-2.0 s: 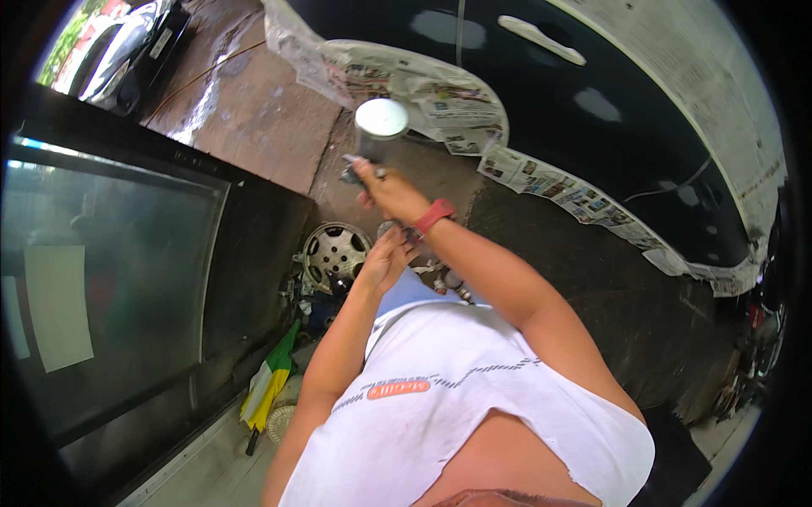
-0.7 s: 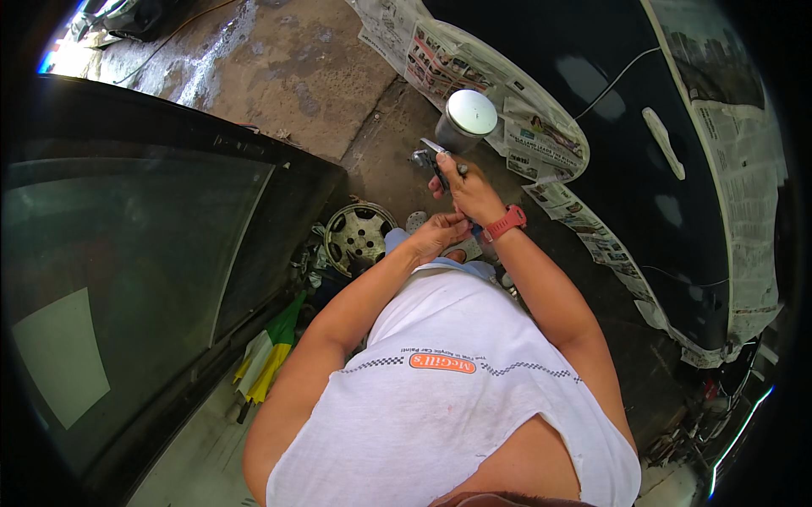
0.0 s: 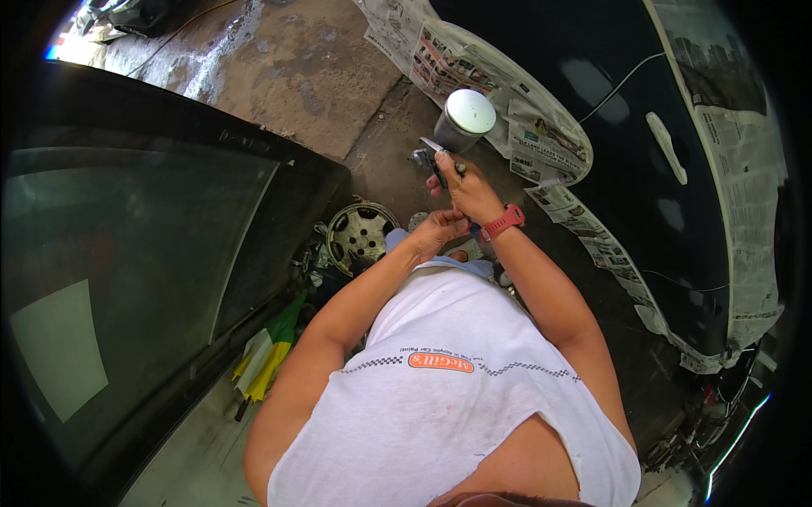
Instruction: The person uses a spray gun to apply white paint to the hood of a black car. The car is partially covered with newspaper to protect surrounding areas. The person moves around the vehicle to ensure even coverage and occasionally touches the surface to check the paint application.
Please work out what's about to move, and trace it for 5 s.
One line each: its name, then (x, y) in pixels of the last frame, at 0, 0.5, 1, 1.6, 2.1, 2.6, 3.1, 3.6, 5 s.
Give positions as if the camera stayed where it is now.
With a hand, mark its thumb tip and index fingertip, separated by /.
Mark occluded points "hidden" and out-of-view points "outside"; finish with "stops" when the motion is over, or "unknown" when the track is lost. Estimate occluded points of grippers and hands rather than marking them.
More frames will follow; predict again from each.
silver spray gun with white-lidded cup: (452, 138) (449, 135) (575, 165) (641, 204) (628, 187) (618, 164) (619, 168) (614, 164) (605, 161)
left hand: (467, 223)/(470, 218) (460, 222)/(469, 219) (519, 239)/(523, 242) (549, 120)/(565, 73) (551, 125)/(575, 89) (542, 119)/(572, 86) (502, 149)/(524, 136) (433, 159)/(429, 152) (470, 15)/outside
right hand: (438, 153)/(433, 172) (437, 152)/(432, 170) (554, 177)/(554, 154) (638, 207)/(610, 193) (623, 186)/(598, 176) (608, 163)/(603, 152) (610, 168)/(603, 156) (605, 164)/(594, 154) (600, 163)/(578, 156)

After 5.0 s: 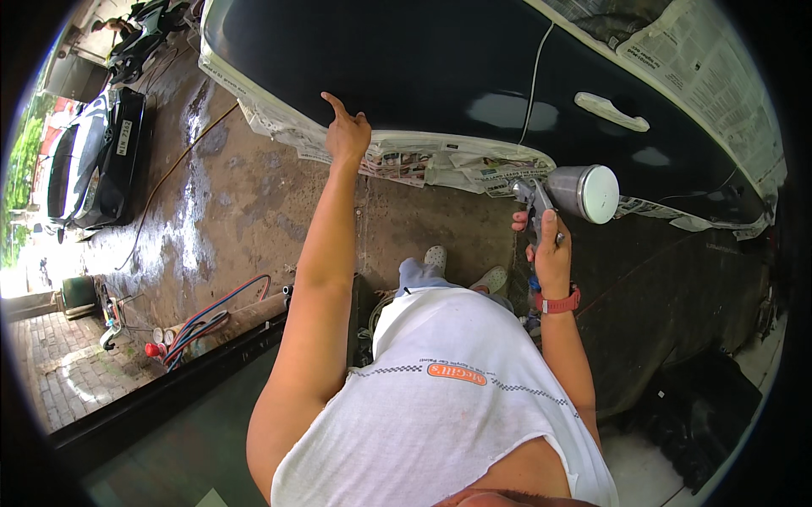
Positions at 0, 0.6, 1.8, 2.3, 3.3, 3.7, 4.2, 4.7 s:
silver spray gun with white-lidded cup: (554, 198) (549, 197) (481, 246) (492, 251) (492, 247) (512, 238) (549, 182) (577, 192)
left hand: (360, 116)/(320, 94) (366, 118)/(325, 95) (451, 354)/(439, 329) (461, 358)/(447, 333) (467, 353)/(450, 329) (457, 341)/(443, 324) (474, 267)/(470, 261) (542, 266)/(549, 268)
right hand: (549, 209)/(527, 206) (544, 208)/(524, 201) (477, 260)/(475, 243) (489, 262)/(484, 250) (491, 258)/(484, 249) (506, 250)/(502, 236) (533, 198)/(533, 176) (561, 199)/(554, 187)

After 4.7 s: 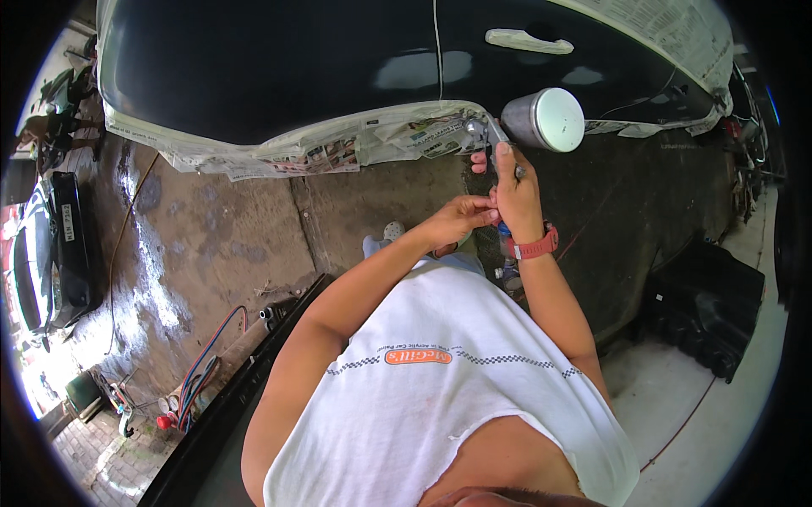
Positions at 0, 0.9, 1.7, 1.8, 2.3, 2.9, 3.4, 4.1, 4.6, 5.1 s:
silver spray gun with white-lidded cup: (513, 131) (520, 117) (473, 93) (480, 91) (549, 101) (518, 80) (518, 76) (562, 101) (510, 98) (480, 89)
left hand: (498, 215)/(507, 215) (505, 203)/(512, 201) (482, 191)/(488, 189) (486, 188)/(491, 188) (523, 197)/(527, 185) (372, 264)/(366, 267) (373, 252)/(367, 256) (365, 252)/(360, 255) stops
right hand: (497, 143)/(487, 132) (516, 128)/(493, 142) (472, 109)/(453, 128) (478, 108)/(458, 124) (546, 109)/(521, 121) (515, 89)/(488, 100) (518, 81)/(488, 93) (560, 106)/(534, 113) (504, 115)/(479, 123) (477, 108)/(453, 104)

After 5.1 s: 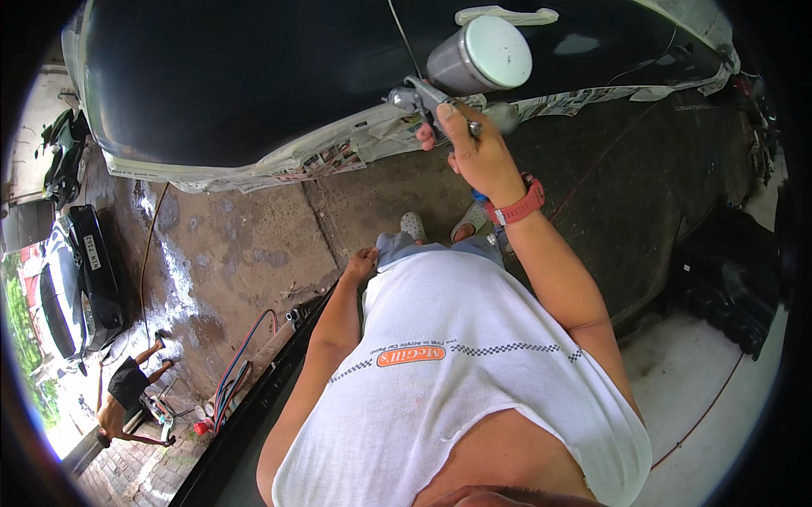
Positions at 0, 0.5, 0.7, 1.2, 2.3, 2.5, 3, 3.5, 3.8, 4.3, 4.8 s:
silver spray gun with white-lidded cup: (447, 84) (527, 79) (545, 87) (462, 97) (492, 113) (458, 117) (481, 109) (528, 105) (526, 104) (486, 109) (425, 106)
right hand: (443, 107)/(423, 103) (525, 90)/(498, 97) (543, 94)/(516, 103) (456, 122)/(442, 105) (484, 132)/(469, 119) (449, 141)/(442, 117) (471, 131)/(461, 114) (522, 118)/(504, 118) (518, 118)/(502, 113) (478, 131)/(465, 123) (415, 133)/(406, 113)

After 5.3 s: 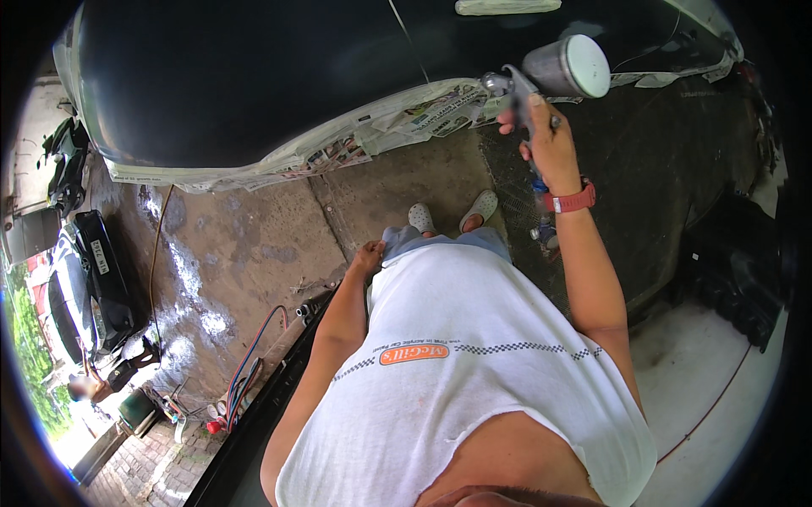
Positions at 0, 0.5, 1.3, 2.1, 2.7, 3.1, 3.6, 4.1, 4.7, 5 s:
silver spray gun with white-lidded cup: (534, 80) (496, 69) (493, 51) (556, 74) (446, 98) (490, 92) (536, 99) (449, 110) (553, 80) (527, 71)
right hand: (530, 95)/(509, 102) (495, 86)/(473, 101) (492, 62)/(468, 76) (555, 81)/(529, 89) (440, 127)/(428, 106) (484, 115)/(470, 108) (527, 112)/(508, 117) (448, 137)/(439, 115) (549, 90)/(526, 93) (531, 83)/(501, 85)

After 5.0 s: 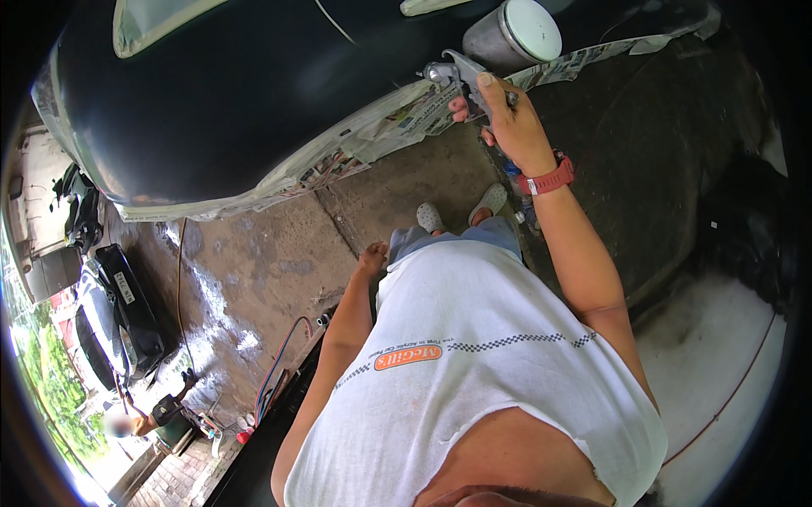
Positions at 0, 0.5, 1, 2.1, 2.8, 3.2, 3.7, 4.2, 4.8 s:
silver spray gun with white-lidded cup: (480, 61) (516, 40) (496, 65) (620, 38) (607, 24) (640, 27) (652, 36) (600, 48) (640, 47)
left hand: (386, 242)/(384, 244) (395, 242)/(392, 244) (412, 230)/(408, 233) (436, 212)/(426, 217) (435, 224)/(428, 227) (448, 201)/(438, 206) (434, 206)/(424, 211) stops
right hand: (483, 73)/(459, 81) (518, 49)/(493, 58) (503, 83)/(480, 91) (621, 44)/(599, 43) (615, 35)/(588, 35) (641, 32)/(619, 34) (650, 40)/(631, 41) (603, 66)/(586, 51) (636, 51)/(618, 54)

